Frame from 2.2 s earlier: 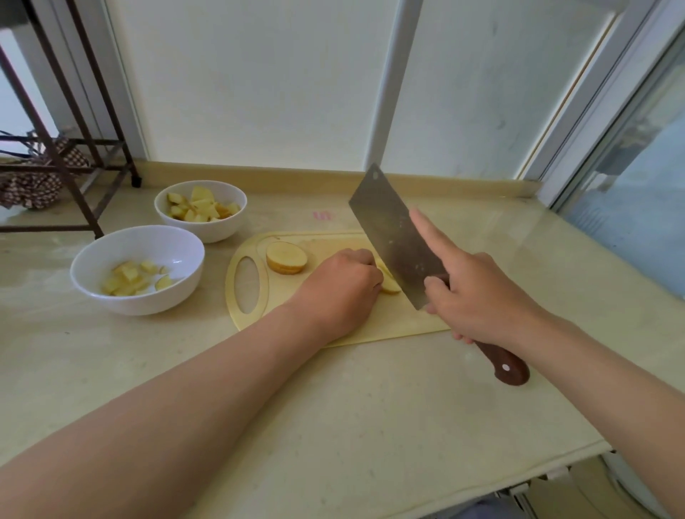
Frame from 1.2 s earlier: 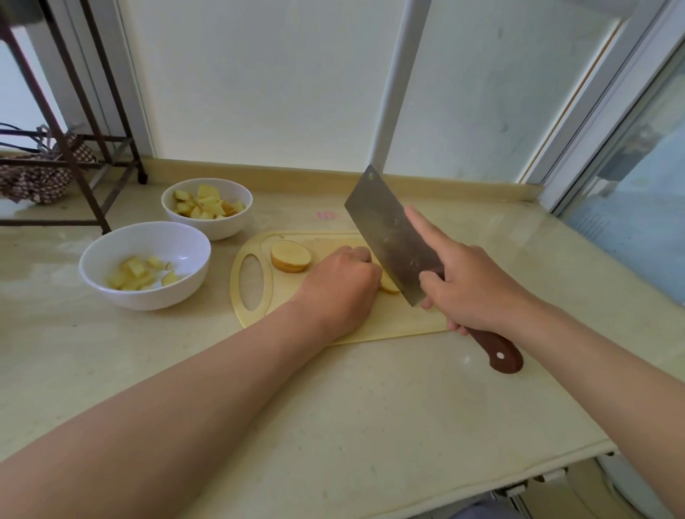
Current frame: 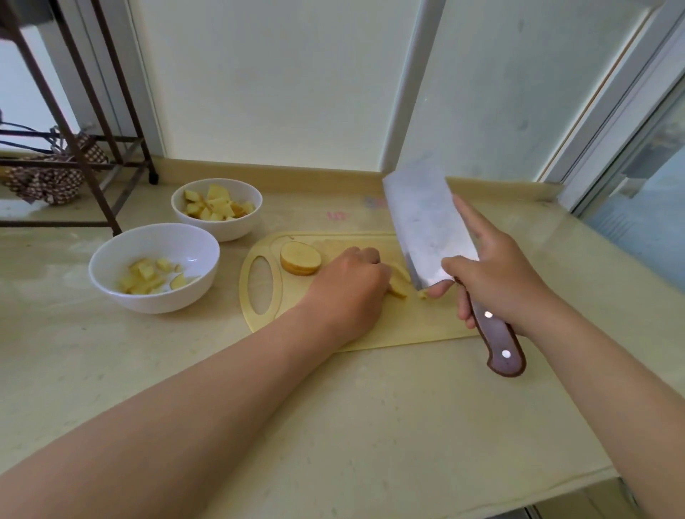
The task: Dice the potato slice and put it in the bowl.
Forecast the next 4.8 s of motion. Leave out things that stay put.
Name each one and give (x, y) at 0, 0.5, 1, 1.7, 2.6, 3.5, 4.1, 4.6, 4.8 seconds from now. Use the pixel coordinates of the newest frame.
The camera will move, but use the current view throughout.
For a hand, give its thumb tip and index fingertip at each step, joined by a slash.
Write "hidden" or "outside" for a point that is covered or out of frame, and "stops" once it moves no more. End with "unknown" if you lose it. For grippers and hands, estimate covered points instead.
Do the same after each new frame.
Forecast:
cleaver with brown wooden handle: (443, 244) (439, 246) (446, 245) (454, 266) (451, 257) (456, 259) (470, 239) (452, 252) (450, 254)
potato slice cut into strips and cubes: (397, 281) (399, 277) (393, 263) (387, 277) (401, 272) (387, 272) (403, 253) (388, 273) (389, 273)
left hand: (383, 279)/(376, 287) (370, 244)/(380, 236) (395, 248)/(402, 245) (373, 282)/(366, 281) (405, 300)/(398, 305) (393, 274)/(399, 255) (407, 240)/(404, 244) (381, 269)/(375, 270) (390, 285)/(382, 275)
right hand: (453, 263)/(448, 186) (444, 257)/(437, 211) (453, 256)/(453, 209) (466, 271)/(444, 208) (469, 267)/(442, 207) (469, 264)/(448, 209) (486, 250)/(471, 195) (469, 261)/(449, 202) (467, 263)/(445, 205)

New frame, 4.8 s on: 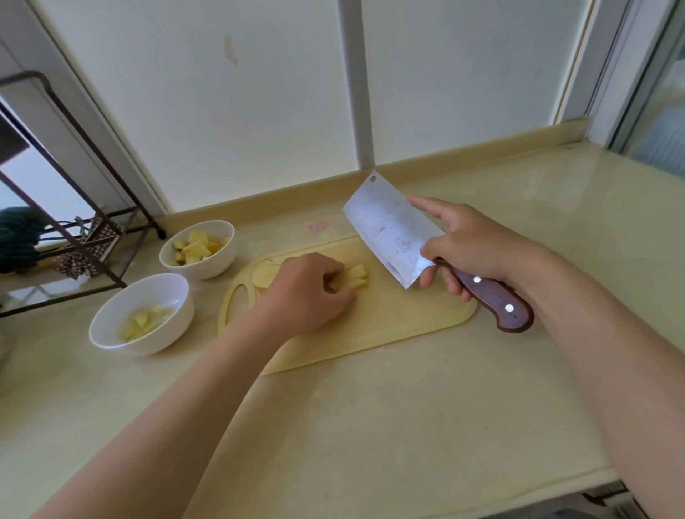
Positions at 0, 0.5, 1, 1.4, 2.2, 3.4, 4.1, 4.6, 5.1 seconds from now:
cleaver with brown wooden handle: (414, 243) (412, 258) (417, 256) (405, 260) (368, 251) (366, 253) (384, 283) (380, 252) (449, 299)
potato slice cut into strips and cubes: (352, 277) (366, 278) (366, 281) (369, 283) (365, 283) (358, 288) (354, 290) (363, 293) (359, 279)
left hand: (355, 289)/(341, 281) (367, 286)/(355, 283) (363, 291)/(364, 278) (358, 288)/(361, 291) (354, 290)/(355, 298) (343, 291)/(347, 299) (338, 290)/(348, 297) (339, 290)/(343, 299) (373, 294)/(352, 237)
right hand: (432, 249)/(399, 193) (431, 259)/(394, 204) (437, 259)/(395, 201) (422, 267)/(381, 200) (382, 257)/(349, 195) (384, 261)/(351, 196) (395, 281)/(348, 217) (395, 261)/(371, 200) (458, 302)/(445, 247)

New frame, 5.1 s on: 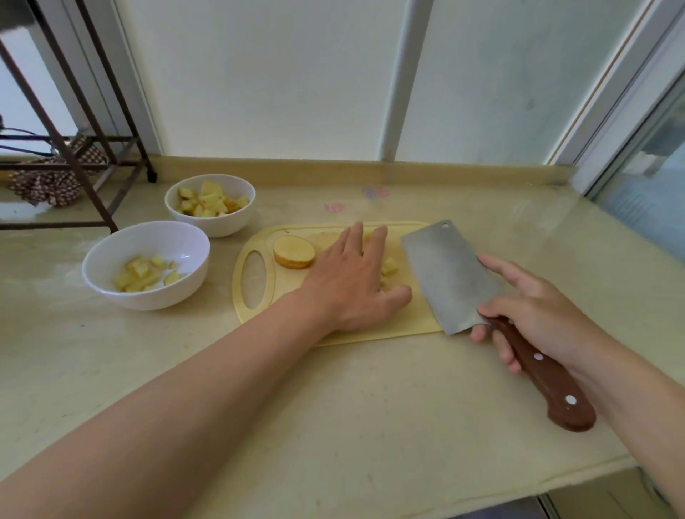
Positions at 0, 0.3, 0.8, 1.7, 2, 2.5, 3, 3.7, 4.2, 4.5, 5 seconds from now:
cleaver with brown wooden handle: (469, 302) (458, 298) (450, 301) (440, 286) (444, 284) (448, 278) (466, 293) (505, 301) (502, 299) (508, 299) (513, 304)
potato slice cut into strips and cubes: (387, 269) (392, 255) (401, 256) (372, 232) (404, 281) (383, 267) (385, 266) (385, 262) (387, 262) (397, 267) (397, 267)
left hand: (404, 285)/(384, 225) (395, 253)/(386, 229) (403, 270)/(399, 233) (355, 214)/(414, 236) (349, 223)/(408, 249) (359, 259)/(362, 234) (370, 255)/(374, 227) (379, 231)/(366, 217) (368, 218)/(363, 201) (363, 224)/(360, 211) (425, 240)/(417, 219)
right hand: (480, 306)/(472, 253) (466, 306)/(457, 251) (461, 307)/(455, 253) (451, 288)/(442, 251) (455, 286)/(448, 247) (462, 286)/(456, 246) (481, 298)/(469, 245) (523, 289)/(480, 224) (514, 285)/(468, 226) (518, 290)/(473, 233) (530, 294)/(484, 236)

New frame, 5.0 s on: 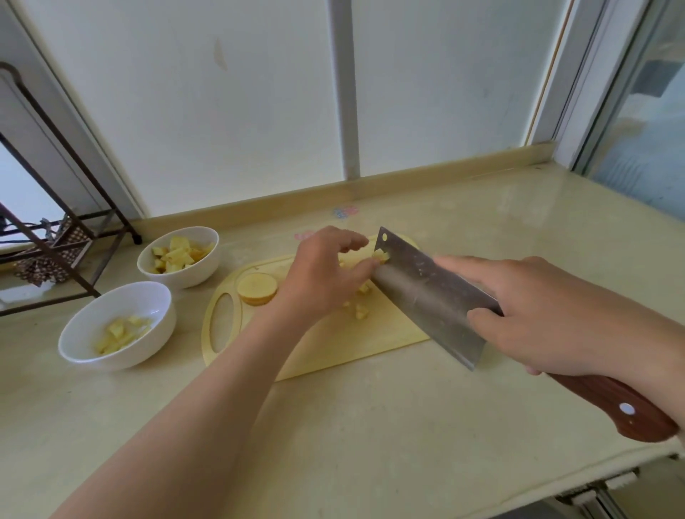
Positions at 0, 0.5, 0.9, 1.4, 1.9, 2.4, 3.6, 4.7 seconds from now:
cleaver with brown wooden handle: (460, 310) (466, 321) (430, 322) (418, 331) (414, 332) (438, 322) (405, 331) (378, 335)
potato slice cut into strips and cubes: (361, 289) (361, 289) (361, 289) (343, 291) (345, 292) (367, 282) (347, 290) (311, 291)
left hand: (376, 256)/(368, 236) (327, 267)/(341, 252) (316, 299)/(314, 272) (319, 293)/(325, 274) (331, 292)/(344, 268) (358, 292)/(354, 264) (342, 298)/(345, 262) (244, 282)/(263, 266)
right hand: (475, 297)/(422, 245) (488, 316)/(445, 261) (446, 315)/(428, 274) (425, 318)/(406, 274) (420, 320)/(396, 275) (448, 311)/(429, 266) (416, 323)/(398, 278) (388, 328)/(376, 292)

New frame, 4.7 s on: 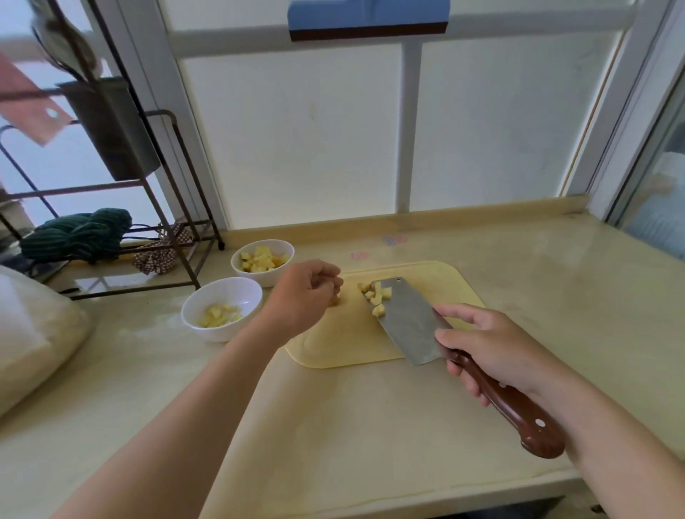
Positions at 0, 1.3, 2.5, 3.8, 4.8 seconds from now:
cleaver with brown wooden handle: (430, 337) (286, 324) (458, 356) (456, 297) (466, 306)
potato slice cut into strips and cubes: (377, 296) hidden (221, 315) (221, 315) (396, 297)
left hand: (323, 284)/(336, 273) (241, 293)/(249, 298) (382, 315)/(388, 315) (352, 279)/(358, 273) (386, 299)/(387, 298)
right hand: (440, 331)/(431, 303) (289, 313)/(276, 286) (474, 352)/(459, 311) (470, 297)/(455, 264) (483, 302)/(460, 267)

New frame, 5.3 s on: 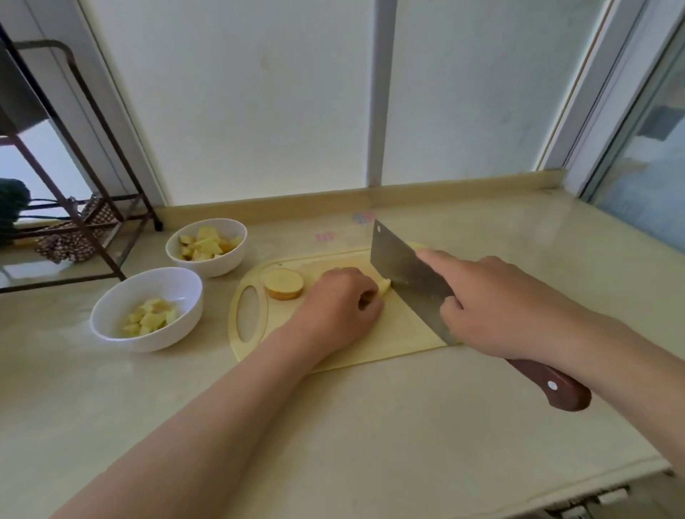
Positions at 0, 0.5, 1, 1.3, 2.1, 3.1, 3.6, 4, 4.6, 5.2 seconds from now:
cleaver with brown wooden handle: (433, 294) (432, 293) (431, 306) (396, 284) (426, 315) (470, 311) (428, 327) (433, 319) (307, 303) (280, 305)
potato slice cut into strips and cubes: (381, 287) (381, 290) (378, 292) (377, 290) (370, 298) (373, 287) (370, 290) (374, 279) (275, 295) (161, 313)
left hand: (380, 299)/(371, 302) (373, 300)/(375, 300) (369, 299)/(367, 305) (369, 299)/(369, 307) (362, 298)/(363, 307) (363, 299)/(363, 282) (351, 293)/(355, 295) (347, 277)/(354, 272) (280, 249)/(254, 242) (145, 259)/(140, 279)
right hand: (448, 291)/(409, 245) (446, 298)/(407, 233) (447, 303)/(393, 242) (411, 291)/(373, 228) (441, 316)/(386, 255) (483, 318)/(466, 258) (426, 323)/(415, 273) (433, 319)/(423, 275) (315, 292)/(285, 243) (294, 298)/(265, 247)

